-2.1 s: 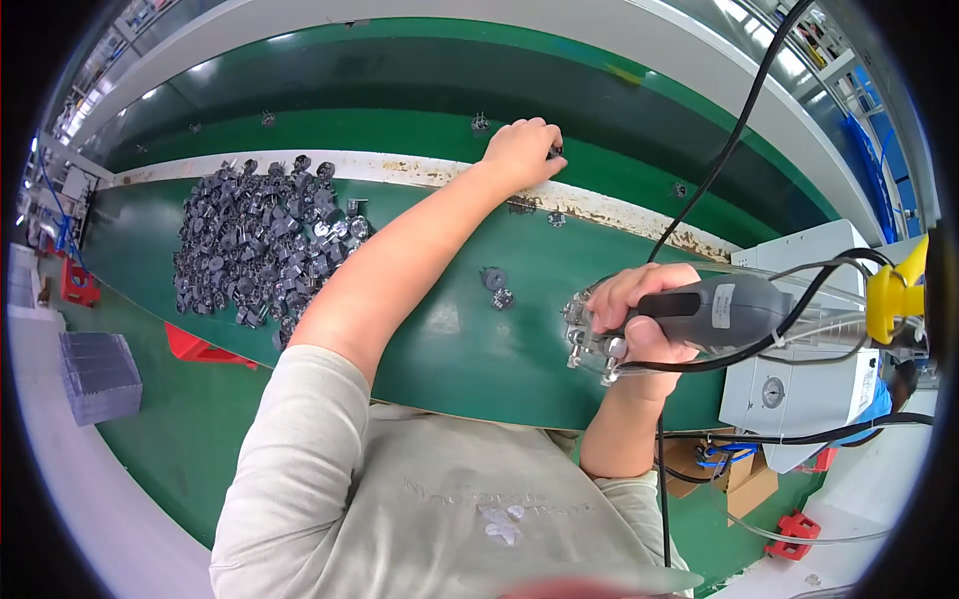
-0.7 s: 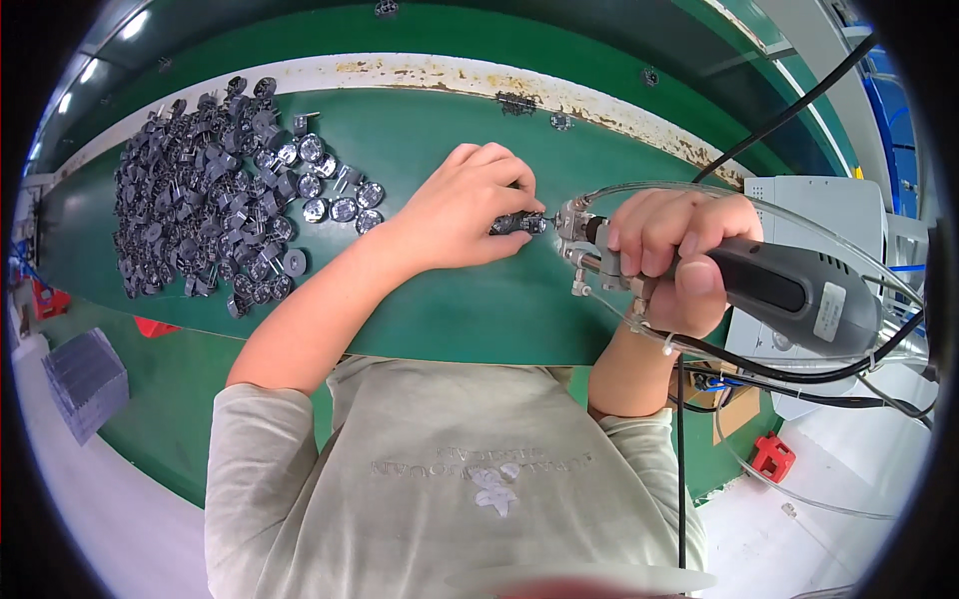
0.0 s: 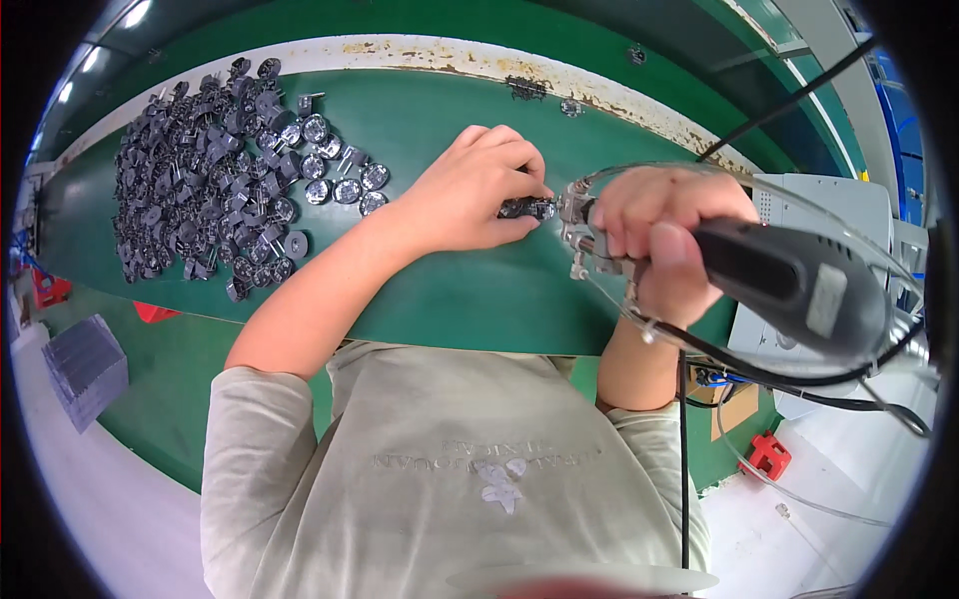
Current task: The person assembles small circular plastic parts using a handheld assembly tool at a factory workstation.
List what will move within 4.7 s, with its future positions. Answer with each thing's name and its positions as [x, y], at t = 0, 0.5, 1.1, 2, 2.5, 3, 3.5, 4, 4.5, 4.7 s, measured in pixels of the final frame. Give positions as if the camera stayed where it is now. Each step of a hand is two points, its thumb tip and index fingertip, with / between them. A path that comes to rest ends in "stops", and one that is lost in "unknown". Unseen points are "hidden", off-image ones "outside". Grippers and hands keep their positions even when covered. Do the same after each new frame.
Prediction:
grey electric screwdriver: [764, 273] [786, 321] [757, 294] [721, 309] [768, 313] [796, 307] [781, 291] [769, 281] stops
round black plastic part: [541, 208] [537, 213] [534, 211] [535, 214] outside outside outside outside outside hidden
round black plastic part: [635, 55] [635, 55] [635, 55] [635, 55] [635, 55] [569, 123] [551, 216] [541, 208] stops
left hand: [523, 222]/[542, 200] [521, 223]/[538, 200] [522, 224]/[538, 202] [523, 223]/[532, 204] [449, 24]/[440, 1] [532, 133]/[541, 108] [522, 232]/[535, 198] stops
right hand: [625, 234]/[668, 226] [732, 341]/[730, 271] [681, 307]/[688, 253] [591, 315]/[639, 277] [687, 321]/[691, 252] [747, 318]/[743, 253] [694, 272]/[714, 250] [687, 265]/[699, 236] [678, 265]/[695, 236] [667, 259]/[688, 235]

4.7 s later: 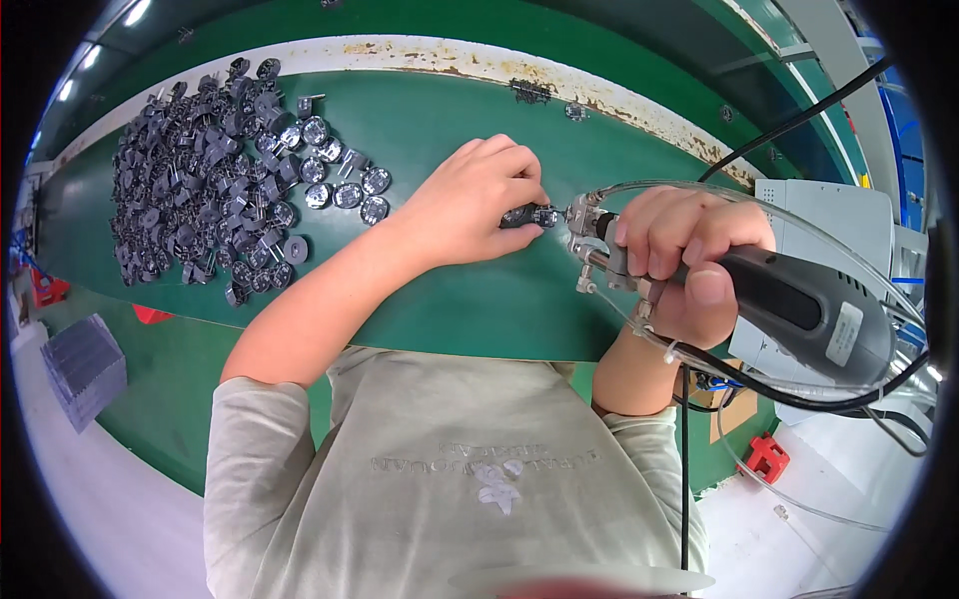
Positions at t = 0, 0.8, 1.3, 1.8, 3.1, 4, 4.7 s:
grey electric screwdriver: [776, 297] [795, 346] [777, 316] [764, 308] [788, 281] [771, 278] [790, 254]
round black plastic part: [545, 217] [542, 231] [533, 228] hidden outside stops
round black plastic part: [727, 112] [727, 112] [727, 112] [727, 112] [649, 61] hidden hidden
right hand: [680, 274]/[700, 247] [754, 384]/[745, 297] [713, 320]/[705, 267] [684, 307]/[686, 268] [712, 270]/[741, 229] [689, 255]/[734, 218] [701, 269]/[720, 233]

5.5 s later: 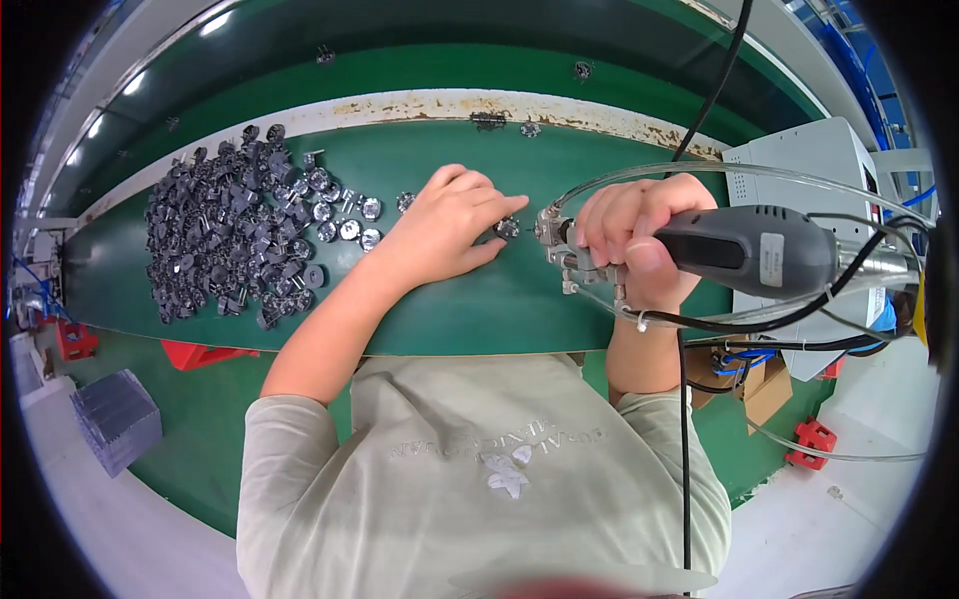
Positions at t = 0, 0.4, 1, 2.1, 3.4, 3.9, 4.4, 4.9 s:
grey electric screwdriver: [719, 249] [708, 241] [695, 238] [715, 259] [758, 270] [725, 226] [725, 238] [704, 224]
round black plastic part: [506, 229] [503, 216] [489, 213] [480, 216] [493, 213] [281, 74] stops
round black plastic part: [581, 70] [581, 70] [581, 70] [581, 70] [581, 70] [413, 56] [509, 208] [493, 208]
left hand: [496, 245]/[514, 213] [502, 242]/[505, 217] [506, 243]/[504, 220] [504, 242]/[511, 216] [501, 224]/[505, 204] [412, 72]/[421, 46] [516, 239]/[513, 211] [512, 240]/[511, 219]
right hand: [606, 250]/[648, 230] [606, 246]/[643, 215] [594, 241]/[631, 213] [646, 280]/[643, 236] [703, 310]/[690, 233] [635, 229]/[667, 195] [625, 242]/[657, 217] [617, 227]/[640, 206]

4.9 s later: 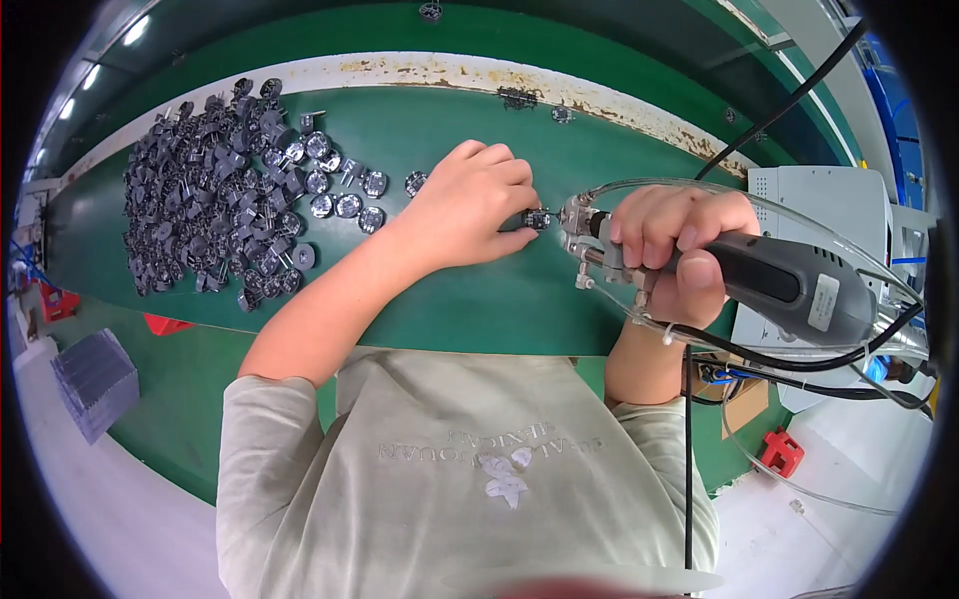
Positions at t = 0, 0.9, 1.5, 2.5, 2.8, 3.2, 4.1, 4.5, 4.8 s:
grey electric screwdriver: [758, 279] [713, 261] [754, 291] [786, 336] [782, 279] [792, 303] [759, 282] stops
round black plastic part: [535, 219] [536, 223] [525, 223] [547, 256] [507, 32] [535, 8] stops
round black plastic part: [471, 191] [471, 191] [471, 191] [471, 191] [471, 191] [503, 205] [540, 228] stops
left hand: [524, 232]/[526, 208] [524, 233]/[526, 209] [518, 228]/[528, 207] [522, 225]/[529, 203] [503, 47]/[492, 23] [470, 215]/[496, 188] [526, 237]/[528, 212] stops
right hand: [671, 264]/[691, 238] [599, 229]/[631, 227] [700, 304]/[683, 252] [718, 362]/[712, 281] [733, 286]/[722, 232] [709, 305]/[727, 258] [666, 263]/[688, 244] [663, 275]/[686, 247] [662, 277]/[686, 249]

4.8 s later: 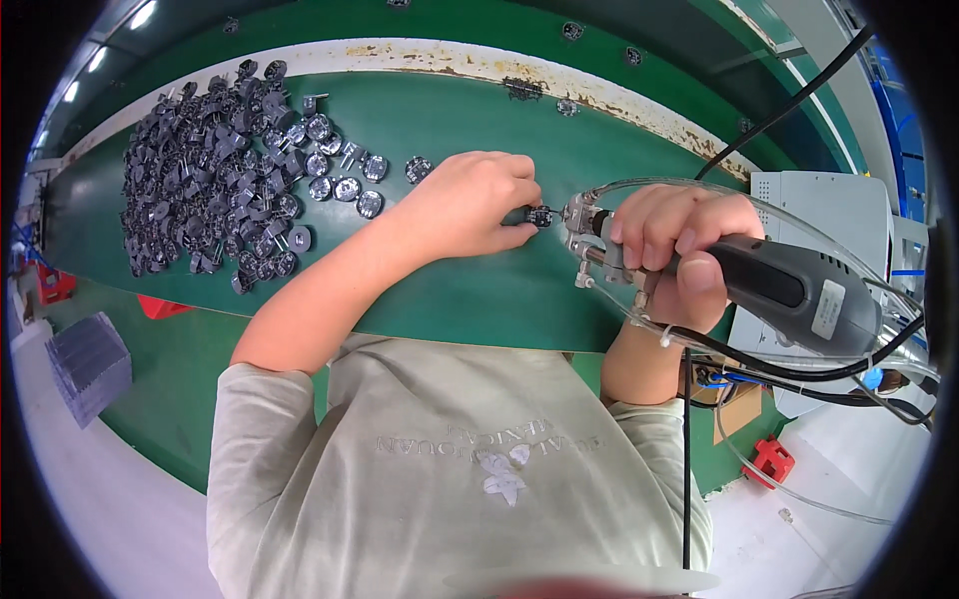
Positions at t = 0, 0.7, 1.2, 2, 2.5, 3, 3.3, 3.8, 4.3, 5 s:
grey electric screwdriver: [761, 282] [741, 262] [774, 302] [754, 295] [772, 317] [767, 297] [755, 288] [750, 288] [737, 292] [802, 319]
round black plastic part: [539, 216] [543, 217] [542, 222] [532, 219] [530, 220] [536, 210] [533, 208] [531, 207] [529, 206] [517, 29]
right hand: [665, 267]/[690, 241] [636, 231]/[660, 224] [710, 311]/[703, 257] [669, 306]/[676, 252] [736, 371]/[726, 281] [721, 321]/[698, 259] [698, 308]/[684, 253] [696, 313]/[682, 254] [667, 304]/[662, 253] [749, 331]/[758, 263]

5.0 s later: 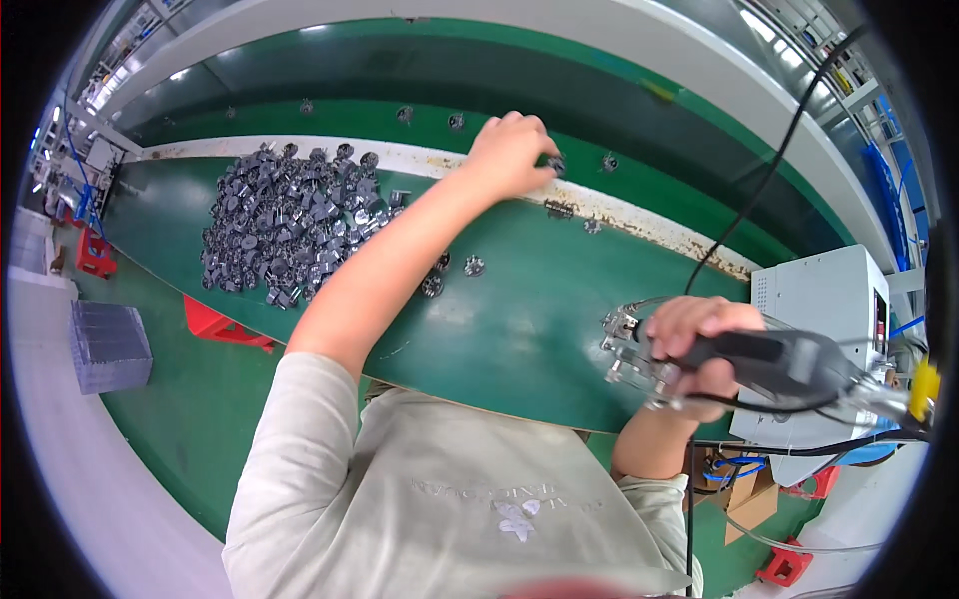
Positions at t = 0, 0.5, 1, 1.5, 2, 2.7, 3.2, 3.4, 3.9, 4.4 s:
grey electric screwdriver: [749, 356] [727, 310] [714, 291] [704, 311] [757, 342] [731, 344] [713, 335] [709, 335] [736, 376] [710, 344]
round black plastic part: [556, 165] [506, 130] stops
round black plastic part: [610, 162] [610, 162] [600, 199] [587, 241] [571, 287] [568, 304] [564, 301] stops
left hand: [548, 181]/[549, 162] [447, 122]/[440, 113] [576, 155]/[566, 140] [494, 277]/[503, 261] [552, 294]/[565, 280] [557, 328]/[567, 306] stops
right hand: [703, 368]/[712, 323] [666, 314]/[690, 295] [659, 294]/[677, 257] [628, 302]/[654, 297] [681, 312]/[714, 314] [675, 337]/[691, 321] [642, 327]/[673, 313] [620, 303]/[649, 306] [679, 379]/[701, 346] [659, 351]/[666, 325]

